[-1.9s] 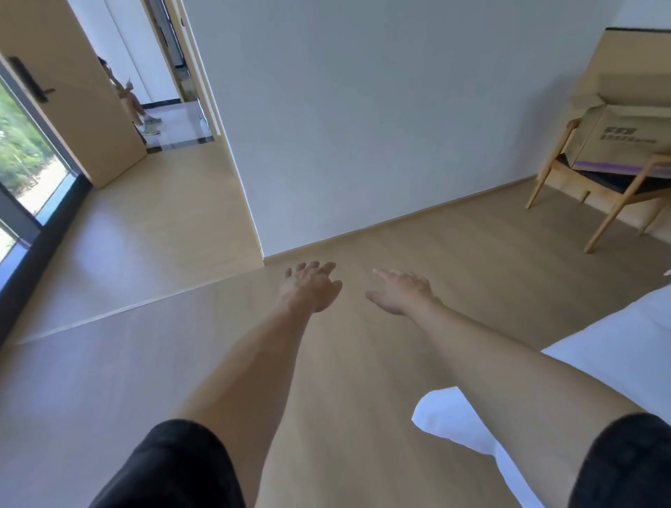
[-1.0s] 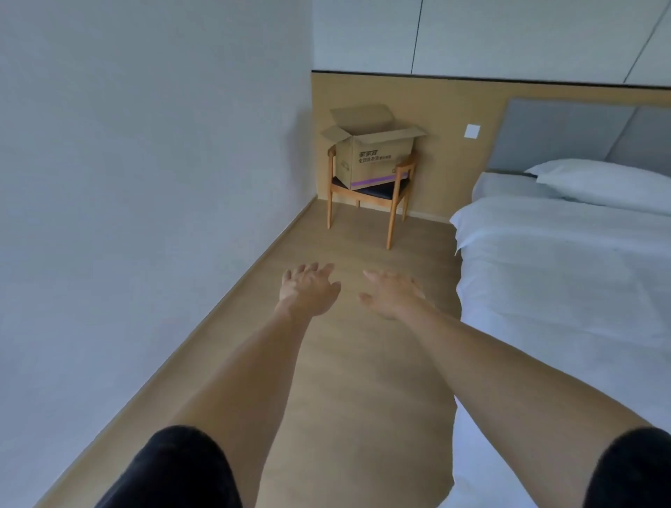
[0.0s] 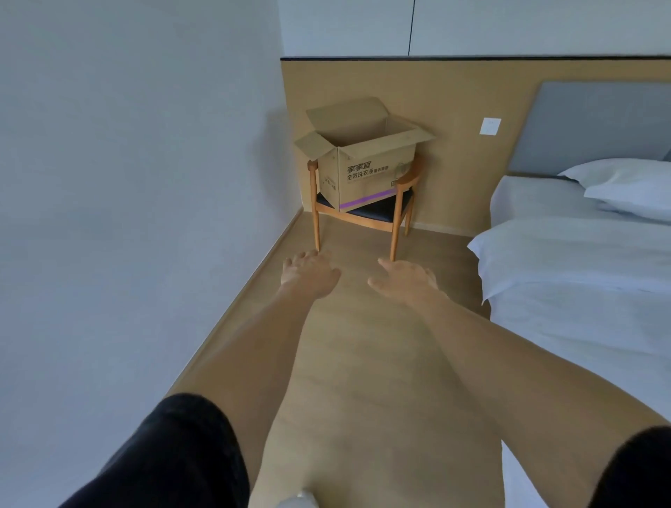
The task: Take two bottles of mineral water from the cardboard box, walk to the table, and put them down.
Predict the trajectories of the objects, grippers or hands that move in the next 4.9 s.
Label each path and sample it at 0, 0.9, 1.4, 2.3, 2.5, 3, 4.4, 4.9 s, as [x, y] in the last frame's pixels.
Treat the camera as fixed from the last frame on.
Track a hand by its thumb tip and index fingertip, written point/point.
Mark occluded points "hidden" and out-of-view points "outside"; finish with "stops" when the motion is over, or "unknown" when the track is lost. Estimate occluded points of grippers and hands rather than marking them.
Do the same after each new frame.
left hand: [335, 268]/[328, 257] [356, 155]/[357, 151] [365, 127]/[362, 126] [370, 130]/[365, 130] [369, 138]/[363, 138] [364, 149]/[354, 145] [366, 161]/[360, 159] [366, 163]/[359, 162]
right hand: [369, 278]/[380, 260] [378, 154]/[389, 150] [380, 128]/[386, 125] [381, 123]/[383, 121] [378, 131]/[380, 129] [371, 144]/[372, 143] [373, 161]/[370, 157] [375, 162]/[371, 159]

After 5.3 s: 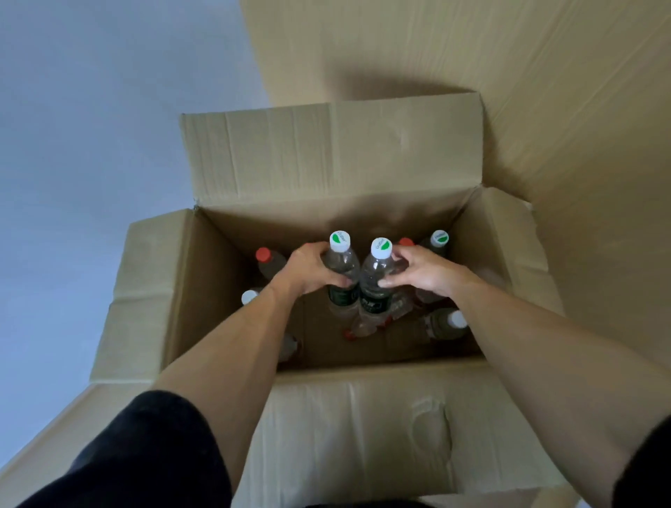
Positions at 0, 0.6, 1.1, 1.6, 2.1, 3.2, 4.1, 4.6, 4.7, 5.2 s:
green-label water bottle: [342, 277] [314, 255] [286, 242] [282, 283] [167, 413] hidden hidden hidden hidden hidden
green-label water bottle: [377, 283] [371, 252] [348, 251] [360, 268] [254, 355] outside hidden hidden hidden hidden
left hand: [349, 285]/[340, 261] [316, 220]/[329, 231] [295, 232]/[306, 228] [296, 264]/[306, 262] [155, 396]/[183, 381] unknown
right hand: [377, 286]/[378, 258] [380, 195]/[353, 214] [329, 212]/[325, 212] [337, 232]/[325, 235] [202, 328]/[209, 345] unknown

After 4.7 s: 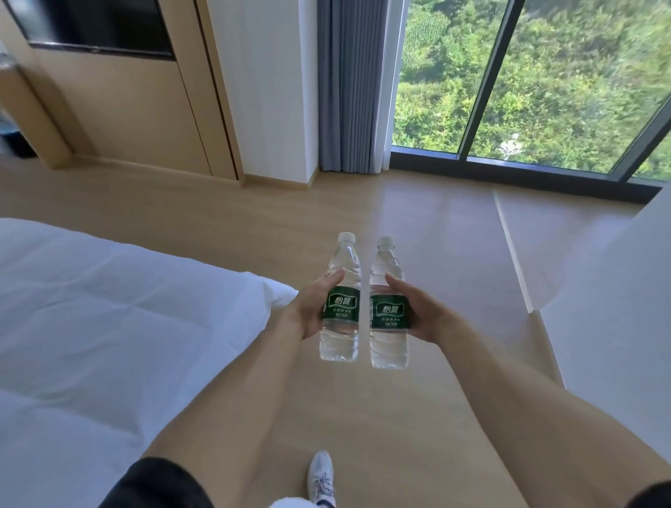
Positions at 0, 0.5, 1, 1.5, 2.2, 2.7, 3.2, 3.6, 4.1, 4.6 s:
green-label water bottle: [341, 301] [323, 222] [323, 181] [327, 151] [277, 125] [235, 111] [198, 99] [164, 97] [111, 88] [79, 84]
green-label water bottle: [388, 307] [360, 224] [352, 187] [350, 153] [297, 123] [251, 110] [212, 93] [177, 91] [126, 82] [95, 83]
left hand: [345, 272]/[356, 277] [326, 199]/[340, 210] [323, 165]/[333, 169] [324, 136]/[335, 143] [275, 107]/[278, 120] [231, 96]/[232, 109] [191, 84]/[191, 96] [157, 84]/[158, 94] [102, 74]/[104, 83] [71, 71]/[72, 81]
right hand: [381, 277]/[365, 294] [352, 200]/[344, 219] [345, 169]/[339, 186] [344, 137]/[339, 153] [289, 110]/[287, 123] [243, 99]/[242, 110] [203, 83]/[202, 94] [167, 81]/[166, 93] [115, 72]/[115, 83] [83, 73]/[85, 85]

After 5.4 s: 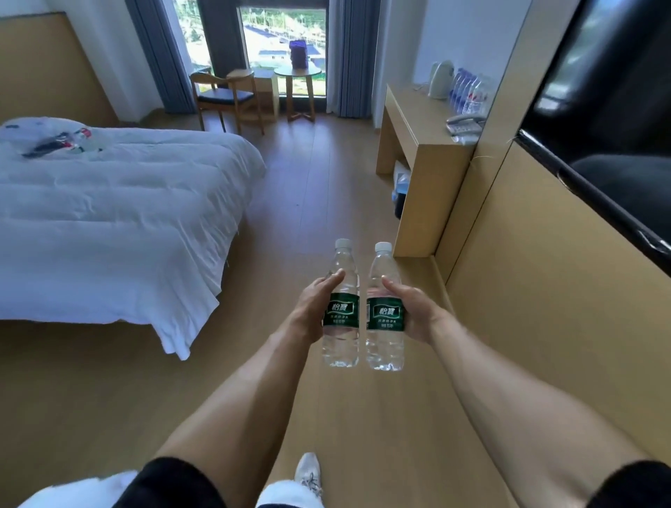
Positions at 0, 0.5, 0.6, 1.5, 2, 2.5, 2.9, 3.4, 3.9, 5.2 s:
green-label water bottle: [341, 307] [320, 213] [321, 202] [338, 133] [344, 106] [346, 93] [354, 79] [383, 74] [413, 71] [437, 76]
green-label water bottle: [385, 310] [355, 215] [353, 205] [357, 131] [359, 107] [359, 95] [366, 82] [392, 77] [415, 71] [441, 83]
left hand: [348, 274]/[344, 281] [325, 188]/[326, 201] [325, 178]/[326, 191] [339, 115]/[339, 126] [347, 93]/[346, 102] [349, 82]/[348, 90] [357, 69]/[356, 76] [388, 66]/[389, 72] [419, 65]/[422, 72] [435, 78]/[443, 78]
right hand: [380, 280]/[369, 292] [351, 191]/[344, 205] [349, 182]/[343, 196] [355, 114]/[349, 125] [359, 93]/[353, 104] [359, 83]/[355, 92] [366, 70]/[361, 79] [394, 68]/[391, 78] [420, 66]/[419, 72] [437, 83]/[451, 86]

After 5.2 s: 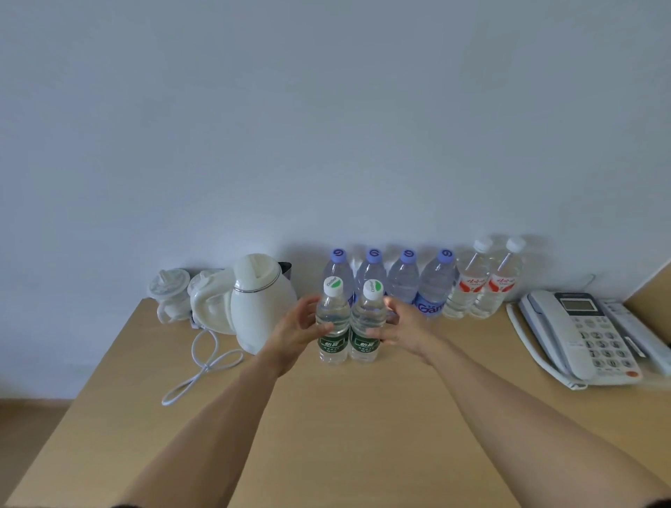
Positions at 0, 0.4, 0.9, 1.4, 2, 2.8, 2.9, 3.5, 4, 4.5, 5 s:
green-label water bottle: [333, 324] [332, 327] [334, 305] [338, 305] [339, 304] [341, 305] [342, 304] [343, 300] [343, 300] [343, 300] hidden
green-label water bottle: [367, 324] [366, 324] [366, 322] [370, 304] [372, 304] [373, 305] [374, 305] [376, 299] [376, 299] [376, 299] hidden
left hand: [333, 331]/[327, 304] [344, 336]/[329, 301] [340, 311]/[329, 279] [345, 312]/[332, 280] [347, 305]/[333, 282] [348, 304]/[336, 283] [348, 305]/[335, 283] [327, 245]/[319, 233] [467, 253]/[456, 240] outside outside
right hand: [363, 335]/[375, 300] [357, 324]/[371, 299] [358, 326]/[375, 301] [365, 305]/[380, 287] [368, 307]/[382, 280] [370, 306]/[385, 279] [370, 306]/[385, 279] [398, 269]/[401, 257] [497, 292]/[513, 284] outside unknown

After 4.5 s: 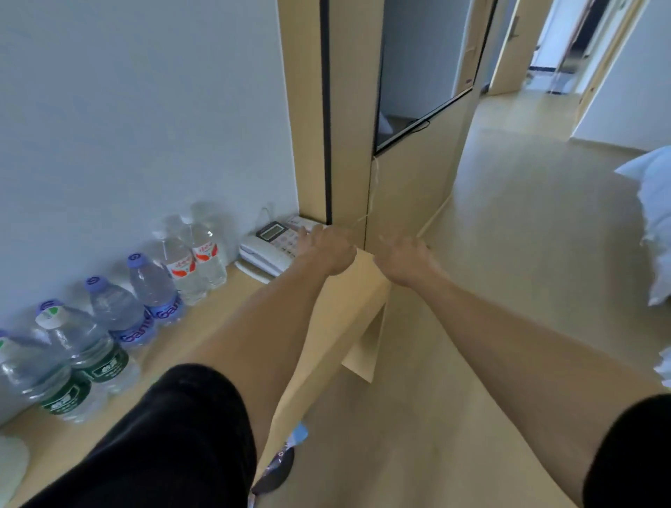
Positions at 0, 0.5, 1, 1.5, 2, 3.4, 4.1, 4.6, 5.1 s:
left hand: [349, 243]/[345, 237] [540, 265]/[528, 254] [591, 258]/[585, 249] [582, 197]/[580, 192] [597, 171]/[594, 169] [595, 114]/[593, 116] [603, 98]/[600, 99] [604, 92]/[604, 93] [614, 84]/[615, 84]
right hand: [375, 255]/[382, 239] [570, 283]/[578, 270] [627, 272]/[636, 266] [609, 207]/[619, 205] [625, 181]/[633, 180] [615, 119]/[620, 120] [618, 104]/[620, 106] [620, 93]/[624, 94] [624, 86]/[629, 86]

